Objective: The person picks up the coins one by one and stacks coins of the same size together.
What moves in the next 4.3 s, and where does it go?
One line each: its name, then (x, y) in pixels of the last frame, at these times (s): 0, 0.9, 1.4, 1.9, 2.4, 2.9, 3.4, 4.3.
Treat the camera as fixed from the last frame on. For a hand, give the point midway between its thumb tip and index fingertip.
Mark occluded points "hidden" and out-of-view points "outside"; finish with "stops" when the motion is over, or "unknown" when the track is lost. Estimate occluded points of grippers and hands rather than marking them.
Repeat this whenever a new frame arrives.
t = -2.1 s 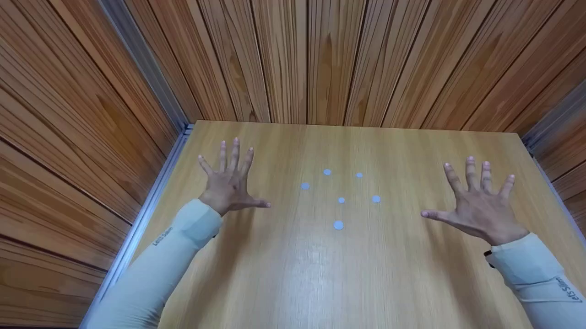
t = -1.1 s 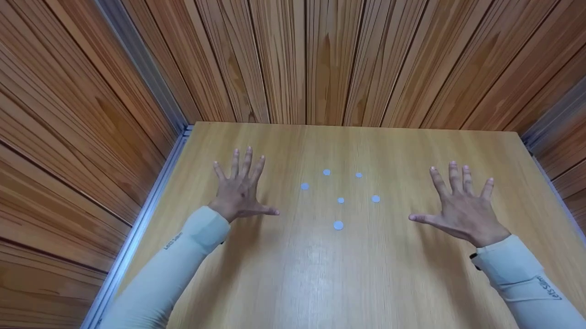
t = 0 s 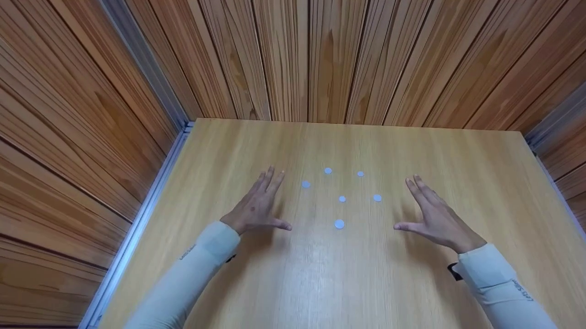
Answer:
left hand: (291, 200) (301, 203) (313, 206) (323, 211) (332, 212) (339, 215) (341, 216) (342, 222)
right hand: (404, 204) (388, 210) (379, 215) (368, 218) (360, 221) (353, 223) (349, 224) (344, 227)

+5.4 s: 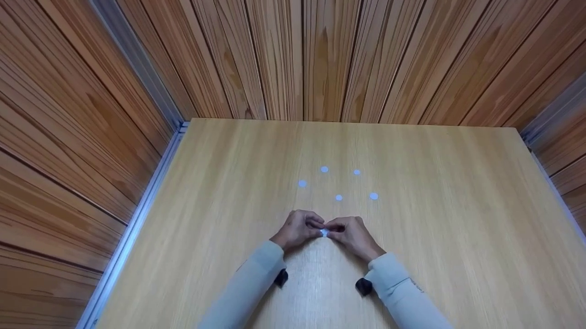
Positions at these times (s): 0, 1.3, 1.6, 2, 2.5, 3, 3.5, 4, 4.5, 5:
large silver coin: (324, 232) (310, 241) stops
left hand: (328, 230) (313, 238) (305, 223) (301, 194) (302, 180) stops
right hand: (328, 231) (314, 242) stops

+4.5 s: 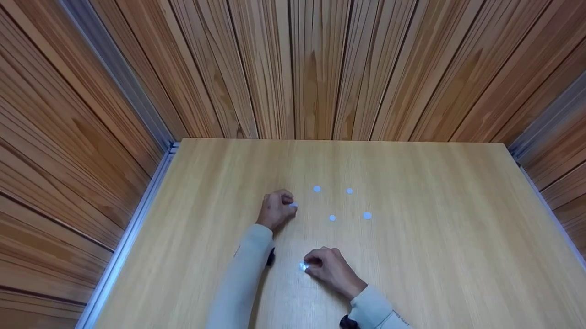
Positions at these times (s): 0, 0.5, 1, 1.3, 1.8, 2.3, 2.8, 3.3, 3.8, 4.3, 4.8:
large silver coin: (294, 205) (291, 206) (291, 210) (290, 214) (289, 222) (290, 233) (292, 247) (293, 253) (294, 260) (299, 264) (301, 265)
left hand: (299, 203) (296, 205) (297, 209) (295, 214) (295, 222) (295, 233) (297, 246) (296, 255) (296, 262) (302, 267) (303, 268)

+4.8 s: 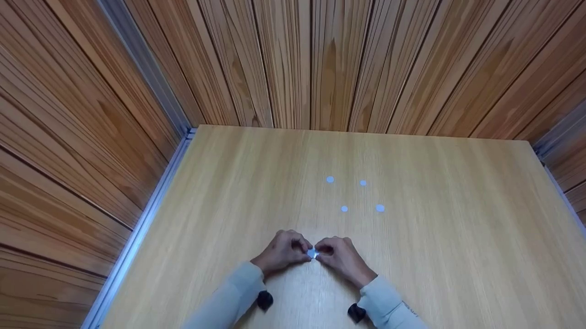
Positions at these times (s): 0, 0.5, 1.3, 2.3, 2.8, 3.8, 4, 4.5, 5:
right hand: (318, 254) (321, 254) (322, 254) (322, 253) (329, 241) (342, 201) (342, 199) (344, 190) (342, 185)

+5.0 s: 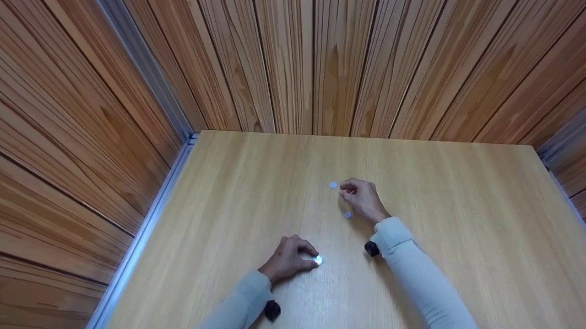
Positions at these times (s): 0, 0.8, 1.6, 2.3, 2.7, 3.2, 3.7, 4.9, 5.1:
silver coin: (333, 185) (333, 185) (333, 185) (332, 186) (333, 185) (334, 188) (337, 188) (341, 204) (343, 209)
right hand: (345, 191) (341, 187) (336, 185) (335, 185) (336, 185) (336, 187) (343, 187) (349, 202) (351, 209)

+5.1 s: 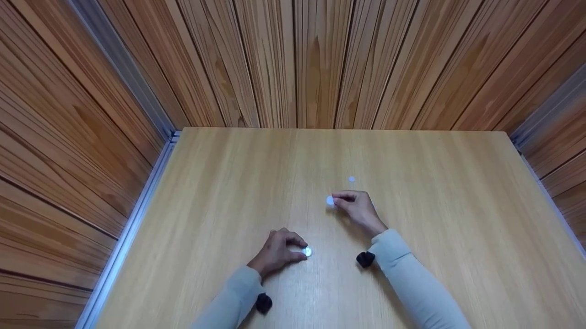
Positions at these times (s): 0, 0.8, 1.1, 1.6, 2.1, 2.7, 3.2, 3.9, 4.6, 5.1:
silver coin: (330, 200) (342, 211) (345, 217) (342, 235) (340, 243) (341, 249) (337, 253) (335, 255) stops
left hand: (312, 251) (312, 251) (313, 252) (313, 251) (314, 252) (314, 251) (313, 253) (313, 252) (320, 251) (332, 255)
right hand: (338, 199) (350, 211) (352, 216) (349, 232) (348, 241) (347, 247) (341, 252) (340, 256) stops

